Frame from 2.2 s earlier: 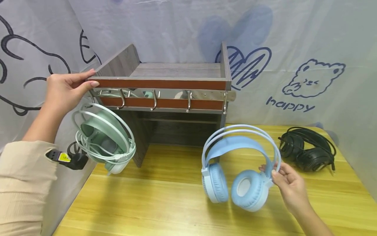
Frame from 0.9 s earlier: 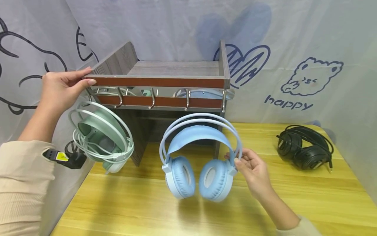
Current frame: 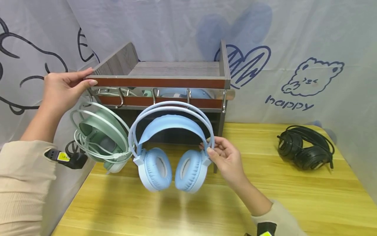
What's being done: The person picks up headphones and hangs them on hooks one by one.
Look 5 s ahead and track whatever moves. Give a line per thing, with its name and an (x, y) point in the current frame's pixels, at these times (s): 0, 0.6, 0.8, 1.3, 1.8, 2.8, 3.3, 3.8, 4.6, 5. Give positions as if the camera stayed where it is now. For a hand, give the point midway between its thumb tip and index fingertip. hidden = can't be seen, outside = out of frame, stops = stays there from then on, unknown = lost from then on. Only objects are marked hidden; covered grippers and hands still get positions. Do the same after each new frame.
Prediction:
light blue headphones: (171, 147) (160, 147) (159, 146) (161, 146) (162, 144) (165, 139) stops
right hand: (205, 144) (194, 142) (192, 142) (193, 141) (193, 141) (196, 138) (203, 140) (218, 141) (247, 141) (269, 140)

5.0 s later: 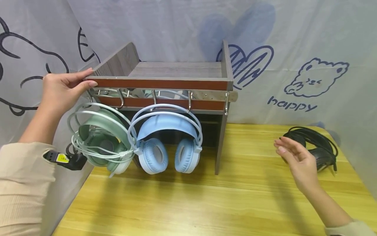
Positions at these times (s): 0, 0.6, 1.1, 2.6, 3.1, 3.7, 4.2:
right hand: (273, 142) (296, 143) (309, 146) (334, 155) (336, 158) (329, 157) unknown

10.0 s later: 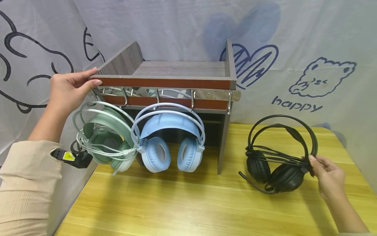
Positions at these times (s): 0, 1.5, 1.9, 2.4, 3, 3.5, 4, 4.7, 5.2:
black headset with microphone: (281, 154) (273, 157) (271, 158) (268, 158) (253, 155) (241, 154) (237, 154) (236, 150) (236, 147)
right hand: (302, 154) (298, 156) (300, 156) (299, 155) (282, 152) (270, 150) (265, 151) (262, 147) (260, 140)

